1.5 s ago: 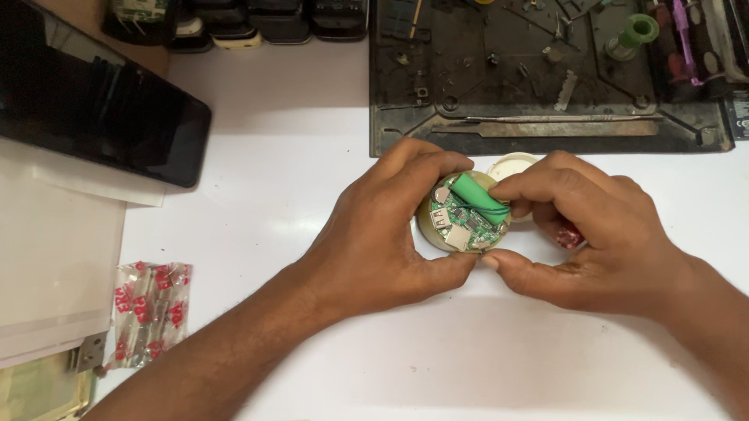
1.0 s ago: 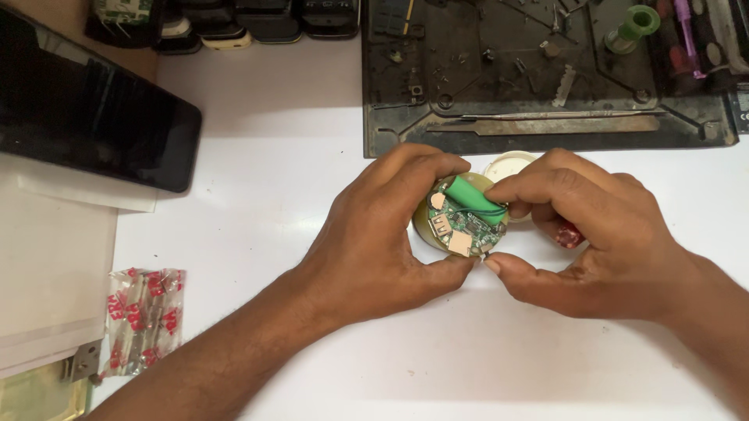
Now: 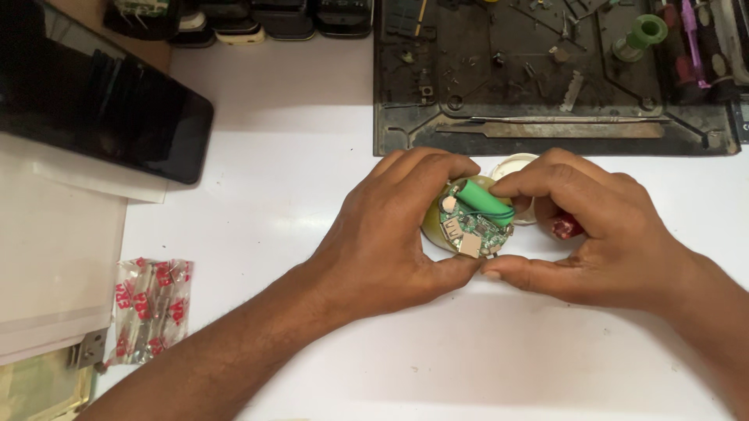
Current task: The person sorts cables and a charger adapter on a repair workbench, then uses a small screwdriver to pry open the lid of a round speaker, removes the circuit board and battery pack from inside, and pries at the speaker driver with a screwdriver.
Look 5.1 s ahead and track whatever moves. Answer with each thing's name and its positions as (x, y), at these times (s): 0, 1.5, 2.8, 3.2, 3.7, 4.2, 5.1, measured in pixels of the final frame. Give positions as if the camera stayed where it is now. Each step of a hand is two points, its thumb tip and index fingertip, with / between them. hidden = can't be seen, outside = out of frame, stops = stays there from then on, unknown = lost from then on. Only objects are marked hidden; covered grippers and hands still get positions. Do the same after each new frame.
yellow round speaker body: (459, 215) (469, 207) (465, 201) (469, 202) (466, 195) (467, 205) (456, 213)
round circuit board with green battery: (475, 218) (551, 156) (547, 161) (549, 148) (542, 148) (553, 143) (487, 208)
small red screwdriver: (565, 226) hidden hidden hidden hidden hidden (613, 183)
left hand: (472, 261)/(468, 172) (471, 245)/(477, 169) (476, 246)/(461, 147) (476, 209)/(454, 135) (453, 161)/(468, 184) (475, 219)/(472, 167) (442, 154)/(440, 205)
right hand: (495, 272)/(497, 190) (606, 151)/(596, 143) (600, 154)/(591, 145) (599, 143)/(590, 113) (587, 148)/(579, 120) (603, 142)/(588, 102) (577, 185)/(569, 151)

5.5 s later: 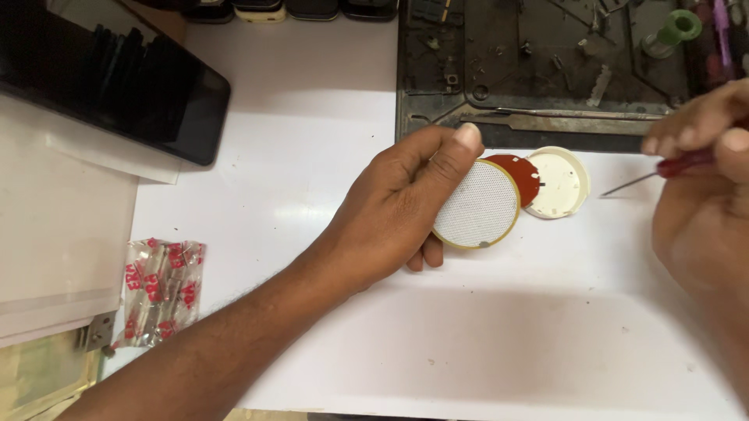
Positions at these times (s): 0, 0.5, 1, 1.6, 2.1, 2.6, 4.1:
yellow round speaker body: (476, 203) (463, 198) (460, 194) (467, 189) (471, 193) (481, 203) (473, 201)
small red screwdriver: (676, 167) (672, 139) (590, 151) (588, 169) stops
orange and black screwdriver: hidden hidden outside outside outside outside (608, 224)
left hand: (467, 136)/(479, 169) (506, 249)/(447, 150) (487, 231)/(462, 151) (491, 225)/(465, 142) (493, 235)/(472, 150) (502, 249)/(491, 157) (490, 240)/(478, 147)
right hand: (694, 150)/(695, 129) (680, 112)/(711, 81) (573, 149)/(595, 137) outside outside outside (567, 224)/(598, 182)

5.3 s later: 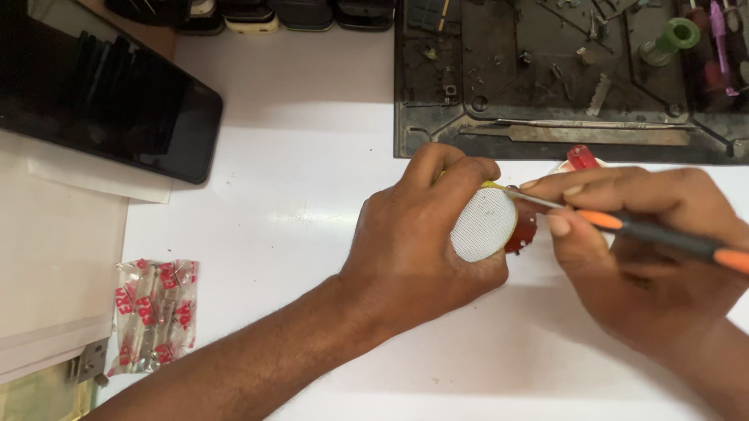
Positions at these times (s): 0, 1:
yellow round speaker body: (483, 221) (494, 234)
orange and black screwdriver: (644, 233) (656, 129)
left hand: (493, 255)/(490, 174) (497, 275)/(498, 182)
right hand: (555, 211)/(576, 193) (604, 171)/(583, 162)

